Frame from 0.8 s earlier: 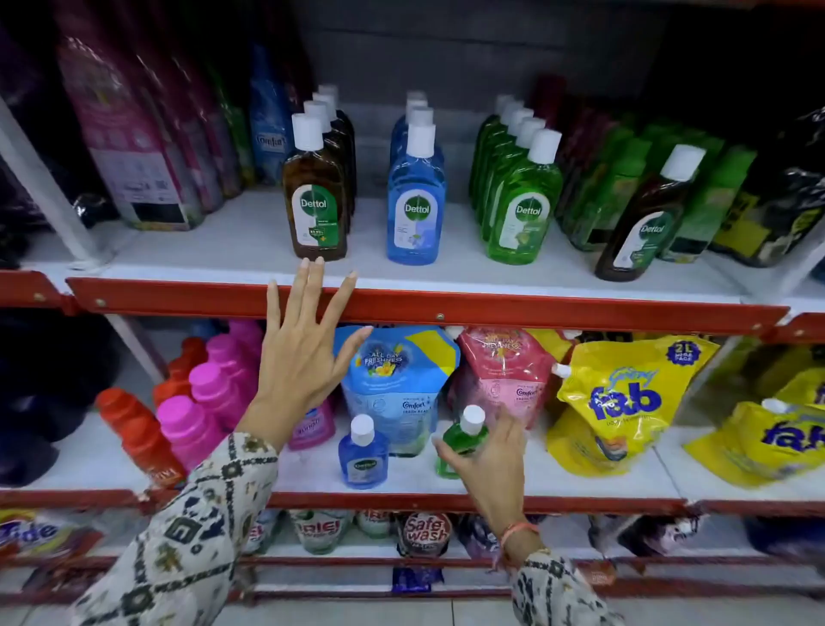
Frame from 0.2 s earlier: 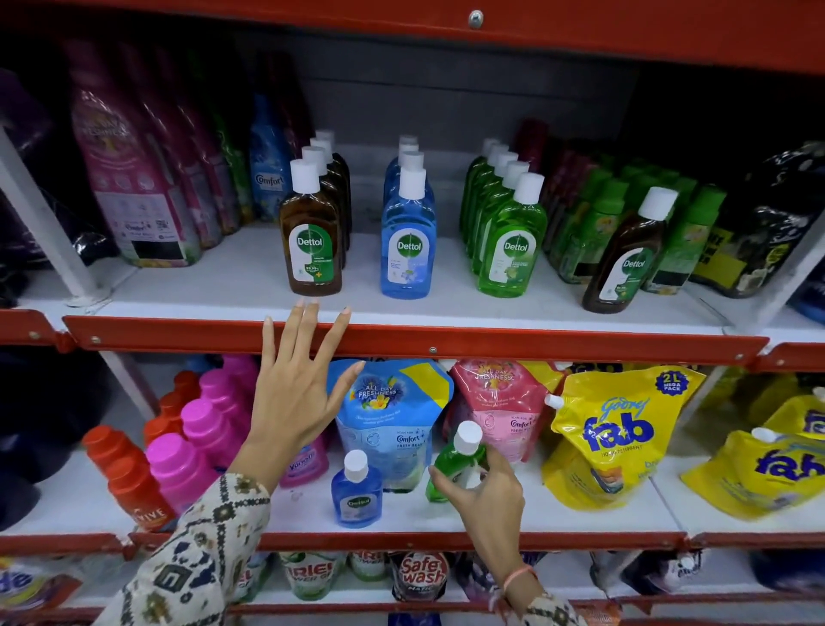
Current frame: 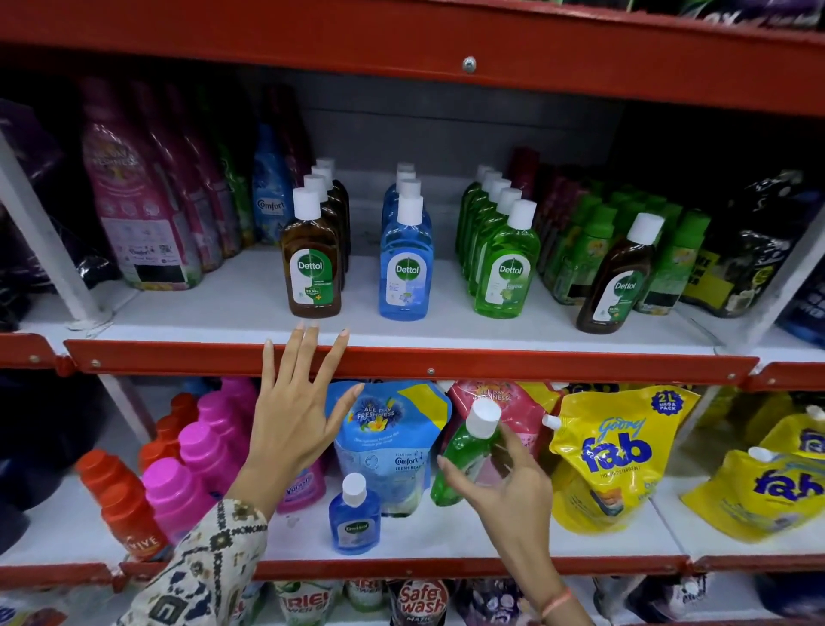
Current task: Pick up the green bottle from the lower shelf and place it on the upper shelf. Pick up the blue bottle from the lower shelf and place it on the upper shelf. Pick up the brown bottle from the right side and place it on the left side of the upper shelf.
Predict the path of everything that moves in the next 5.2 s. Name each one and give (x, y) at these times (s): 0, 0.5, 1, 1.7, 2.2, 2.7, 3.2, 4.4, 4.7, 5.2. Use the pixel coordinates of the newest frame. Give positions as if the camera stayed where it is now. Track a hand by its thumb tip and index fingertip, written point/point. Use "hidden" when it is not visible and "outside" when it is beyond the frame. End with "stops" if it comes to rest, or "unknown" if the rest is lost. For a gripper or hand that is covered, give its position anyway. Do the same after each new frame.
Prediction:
green Dettol bottle: (465, 454) (519, 349) (526, 294) (585, 255) stops
blue Dettol bottle: (355, 516) (355, 516) (355, 516) (355, 516) (405, 360) (348, 414) (283, 330) (217, 139) stops
brown Dettol bottle: (619, 279) (619, 279) (619, 279) (619, 279) (619, 279) (619, 279) (619, 279) (619, 279) (592, 204) (648, 216)
left hand: (356, 384)/(340, 333) (356, 447)/(341, 394) (352, 383)/(323, 345) (339, 194)/(307, 133) (363, 230)/(339, 184) (322, 337)/(302, 302) (296, 446)/(286, 415) (270, 306)/(250, 290) (265, 317)/(245, 302) (311, 310)/(287, 295)
right hand: (437, 464)/(487, 418) (499, 346)/(554, 310) (506, 270)/(549, 267) (424, 266)/(472, 232) (377, 376)/(432, 361) (352, 443)/(403, 401) (372, 358)/(433, 331) (535, 235)/(583, 221) (554, 243)/(615, 243) (596, 245)/(661, 245)

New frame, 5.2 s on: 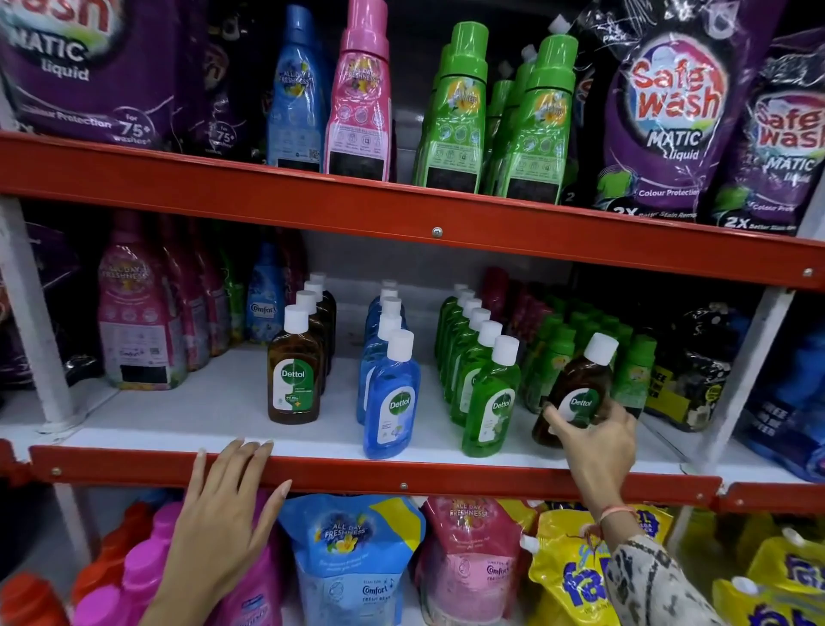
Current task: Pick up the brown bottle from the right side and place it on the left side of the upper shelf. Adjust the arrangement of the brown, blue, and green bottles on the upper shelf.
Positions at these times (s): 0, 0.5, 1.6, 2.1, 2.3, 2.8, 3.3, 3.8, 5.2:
green Dettol bottle: (492, 400) (492, 400) (492, 400) (492, 400) (492, 400) (492, 400) (492, 400) (492, 400) (473, 405)
blue Dettol bottle: (392, 398) (392, 398) (392, 398) (392, 398) (392, 398) (392, 398) (344, 405) (373, 400) (365, 402)
brown Dettol bottle: (576, 394) (491, 377) (295, 400) (269, 400) (270, 394) (256, 395) stops
left hand: (285, 481)/(261, 461) (339, 488)/(314, 449) (242, 428)/(274, 401) (211, 399)/(253, 402) (205, 394)/(251, 396) (180, 395)/(236, 387) (273, 385)/(324, 401) (314, 386)/(347, 399) (440, 378)/(452, 408)
right hand: (545, 406)/(599, 406) (453, 400)/(506, 370) (325, 395)/(331, 419) (294, 405)/(302, 402) (282, 401)/(301, 393) (352, 383)/(328, 399) (380, 393)/(360, 424) (409, 389)/(389, 427) (525, 395)/(492, 415)

